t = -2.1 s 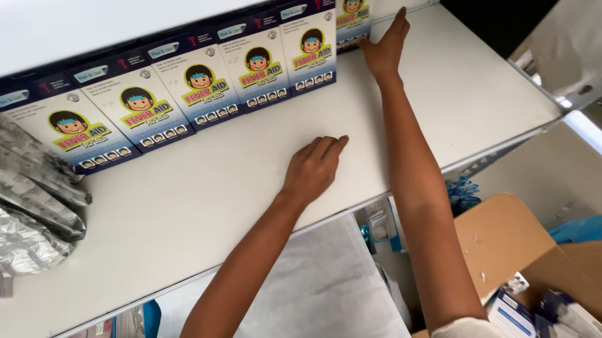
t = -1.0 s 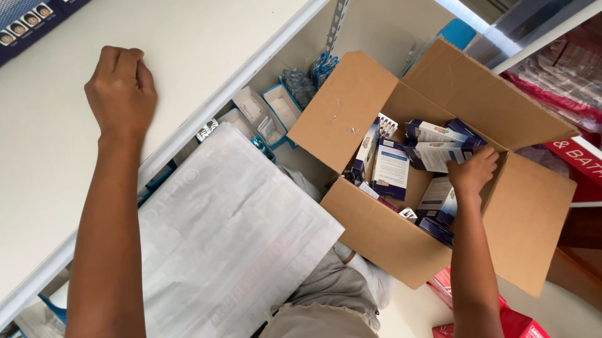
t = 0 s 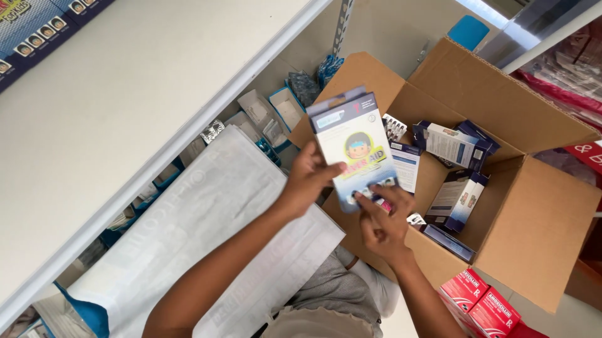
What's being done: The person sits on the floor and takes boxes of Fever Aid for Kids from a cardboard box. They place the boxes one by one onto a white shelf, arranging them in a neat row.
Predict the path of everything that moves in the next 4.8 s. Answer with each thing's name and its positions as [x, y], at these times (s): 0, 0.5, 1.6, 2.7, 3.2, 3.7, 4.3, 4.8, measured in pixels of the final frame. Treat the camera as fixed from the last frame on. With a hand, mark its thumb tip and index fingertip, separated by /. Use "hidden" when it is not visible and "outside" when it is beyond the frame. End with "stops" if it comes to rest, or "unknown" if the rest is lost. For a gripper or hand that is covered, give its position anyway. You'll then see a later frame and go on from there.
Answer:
Fever Aid for Kids box: [356, 150] [308, 103] outside outside outside outside outside outside
left hand: [344, 166]/[335, 148] [296, 139]/[286, 114] [178, 23]/[163, 10] [175, 30]/outside [177, 28]/outside [189, 30]/outside [186, 29]/outside [190, 24]/[185, 7]
right hand: [368, 212]/[359, 199] [288, 159]/[346, 101] [192, 32]/outside outside outside outside outside outside

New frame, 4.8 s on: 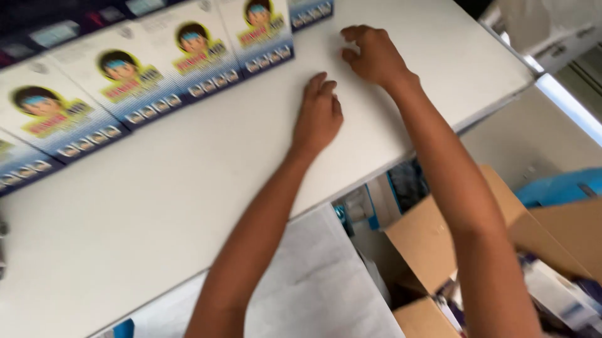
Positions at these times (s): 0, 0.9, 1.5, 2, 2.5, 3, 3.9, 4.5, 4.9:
Fever Aid for Kids box: [559, 296] [554, 282] [524, 298] [509, 204] [342, 72] [306, 51] [294, 29] [296, 11] outside
left hand: [333, 97]/[334, 82] [481, 310]/[479, 295] [500, 294]/[499, 273] [461, 230]/[451, 204] [315, 71]/[301, 51] [311, 51]/[304, 46] [317, 42]/[299, 25] [316, 34]/[296, 21] [325, 44]/[301, 29]
right hand: [344, 50]/[345, 30] [568, 307]/[596, 297] outside/[518, 321] [418, 242]/[514, 212] [314, 105]/[369, 49] [313, 50]/[317, 46] [310, 25]/[311, 18] [305, 23]/outside [307, 4]/outside

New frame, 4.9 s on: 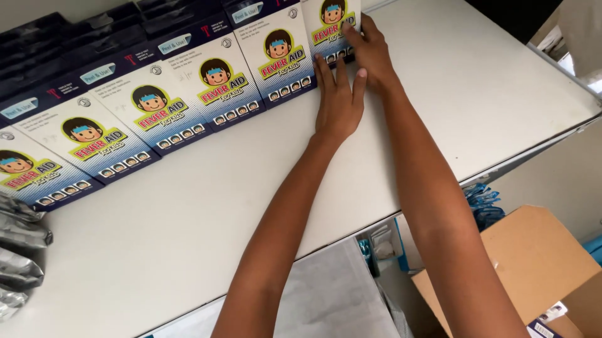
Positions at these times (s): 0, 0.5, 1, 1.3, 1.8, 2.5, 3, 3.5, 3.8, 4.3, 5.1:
Fever Aid for Kids box: outside outside outside outside outside [546, 330] outside outside [567, 279] [467, 166] [373, 49]
left hand: [363, 75]/[337, 58] [368, 75]/[341, 59] [365, 77]/[339, 63] [371, 78]/[345, 64] [463, 268]/[469, 241] outside outside outside/[546, 316] [501, 313]/[492, 274] [394, 225]/[384, 194] [362, 126]/[349, 107]
right hand: [344, 32]/[347, 15] outside outside [393, 44]/[394, 44] outside [498, 334]/[522, 317] outside outside outside [380, 228]/[505, 208] [347, 105]/[408, 62]

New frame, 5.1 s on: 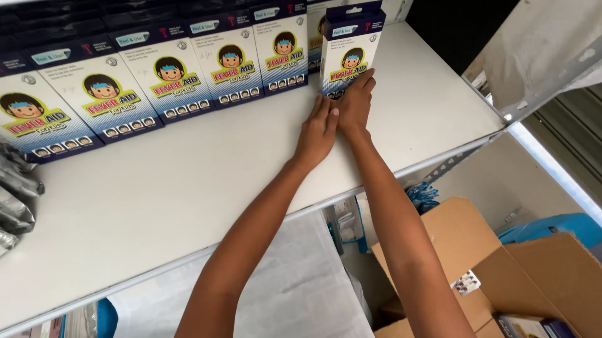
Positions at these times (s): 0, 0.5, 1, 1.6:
Fever Aid for Kids box: [349, 54] [329, 38] [328, 36] [322, 38]
left hand: [336, 112]/[326, 97] [336, 94]/[318, 78] [336, 82]/[318, 68] [336, 88]/[320, 74]
right hand: [325, 97]/[374, 68] [307, 84]/[356, 52] [321, 71]/[350, 44] [324, 70]/[340, 44]

